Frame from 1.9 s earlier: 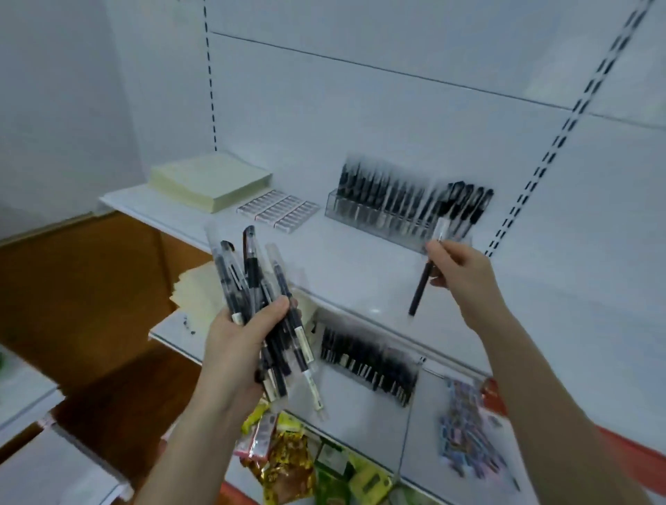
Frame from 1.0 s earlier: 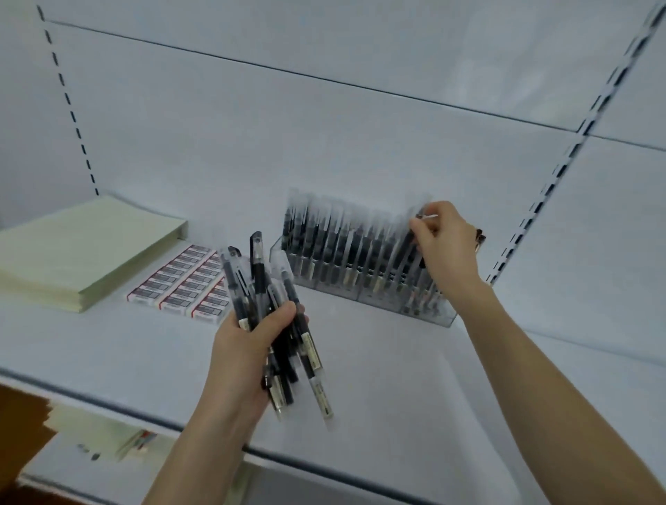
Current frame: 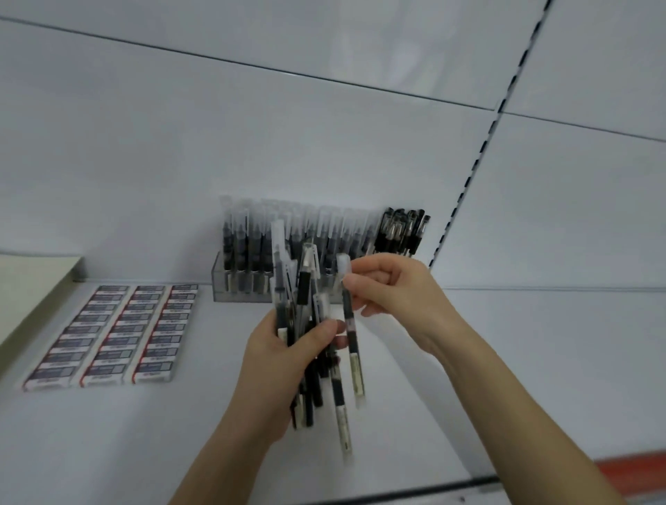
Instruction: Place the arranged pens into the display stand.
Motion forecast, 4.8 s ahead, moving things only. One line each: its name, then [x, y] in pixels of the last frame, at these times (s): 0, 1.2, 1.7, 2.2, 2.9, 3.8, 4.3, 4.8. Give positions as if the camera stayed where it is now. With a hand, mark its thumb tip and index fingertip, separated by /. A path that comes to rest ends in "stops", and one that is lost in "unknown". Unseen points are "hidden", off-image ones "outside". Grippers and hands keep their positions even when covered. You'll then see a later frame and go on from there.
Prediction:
bunch of pens: [307, 328] [269, 314] [275, 311] [210, 321] [217, 320] [236, 325] [238, 324] [253, 322]
clear-capped pen with label: [351, 328] [369, 258] hidden hidden hidden hidden hidden hidden
clear-capped pen with label: [335, 375] [304, 351] [310, 348] [328, 235] [310, 249] hidden hidden hidden
clear-capped pen with label: hidden hidden hidden hidden [246, 295] [344, 225] [328, 247] hidden
clear-capped black pen: hidden hidden hidden hidden hidden [253, 340] [256, 340] [285, 341]
left hand: [333, 319]/[328, 307] [299, 298]/[294, 289] [310, 301]/[308, 286] [241, 300]/[234, 295] [245, 303]/[246, 294] [267, 311]/[263, 296] [269, 307]/[268, 300] [288, 311]/[284, 304]
right hand: [342, 279]/[343, 271] [376, 229]/[373, 242] [301, 266]/[303, 272] [361, 188]/[359, 187] [314, 215]/[315, 214] [365, 186]/[365, 175] [332, 211]/[330, 202] [299, 254]/[296, 254]

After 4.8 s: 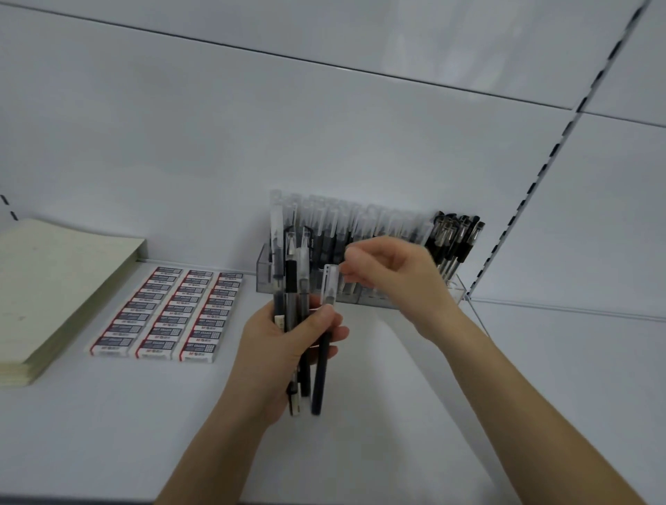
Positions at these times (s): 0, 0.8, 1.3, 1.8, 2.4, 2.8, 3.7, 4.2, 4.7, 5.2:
bunch of pens: [295, 315] [290, 319] [290, 320] [317, 319] [355, 322] [345, 323] [320, 322] [309, 325] [310, 321] [320, 313]
clear-capped black pen: [324, 338] [405, 230] [382, 253] hidden hidden hidden hidden hidden hidden hidden
black-capped gel pen: hidden [316, 290] [321, 294] [358, 298] [495, 239] [453, 261] hidden hidden hidden hidden
clear-capped pen with label: hidden hidden hidden hidden [370, 313] [372, 328] [421, 237] [404, 232] [390, 254] [395, 257]
left hand: [329, 308]/[326, 301] [317, 302]/[321, 299] [320, 311]/[325, 303] [348, 307]/[352, 298] [383, 309]/[389, 311] [375, 313]/[379, 306] [351, 314]/[355, 316] [336, 308]/[331, 327] [333, 311]/[337, 321] [343, 313]/[349, 315]
right hand: [344, 252]/[342, 252] [434, 186]/[429, 181] [390, 222]/[387, 216] [379, 247]/[372, 257] [525, 210]/[518, 210] [462, 231]/[460, 246] [457, 193]/[458, 186] [425, 190]/[423, 179] [397, 224]/[398, 215] [404, 225]/[407, 215]

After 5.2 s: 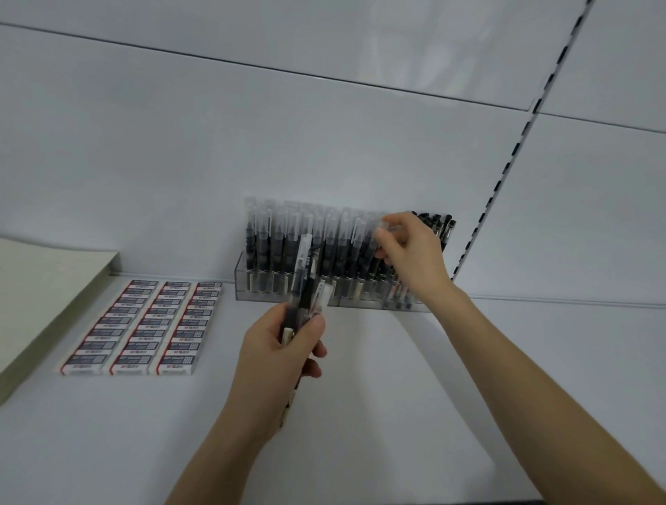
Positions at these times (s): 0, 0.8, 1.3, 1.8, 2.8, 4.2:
bunch of pens: [297, 318] [296, 313] [296, 315] [294, 316] [314, 309] hidden
clear-capped black pen: hidden [346, 307] [397, 250] [387, 245] hidden hidden
black-capped gel pen: hidden hidden [305, 311] [303, 313] [320, 315] [435, 263]
clear-capped pen with label: hidden hidden [293, 309] [292, 313] [308, 306] [358, 303]
left hand: [320, 316]/[326, 318] [316, 308]/[328, 316] [313, 316]/[307, 332] [309, 318]/[311, 334] [321, 313]/[330, 319] [357, 316]/[372, 320]
right hand: [378, 227]/[381, 216] [379, 253]/[376, 253] [427, 205]/[423, 198] [417, 195]/[413, 187] [392, 234]/[386, 240] [444, 235]/[450, 231]

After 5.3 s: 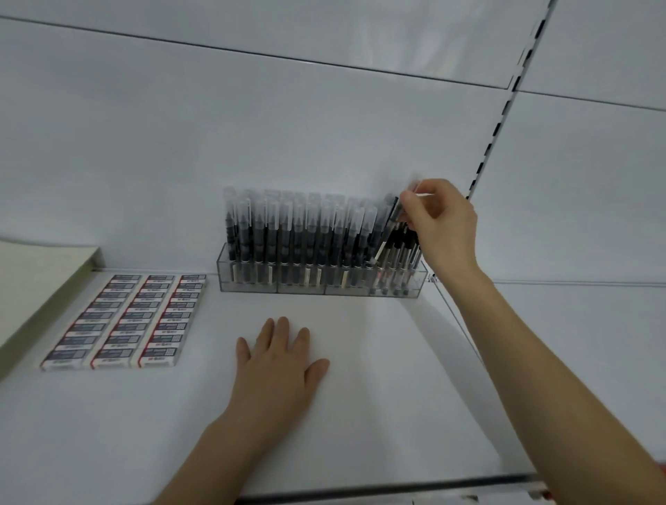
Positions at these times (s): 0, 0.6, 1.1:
clear-capped pen with label: [391, 226] [378, 245] [375, 249]
right hand: [406, 189]/[408, 191] [382, 214]/[384, 221] [375, 225]/[380, 234]

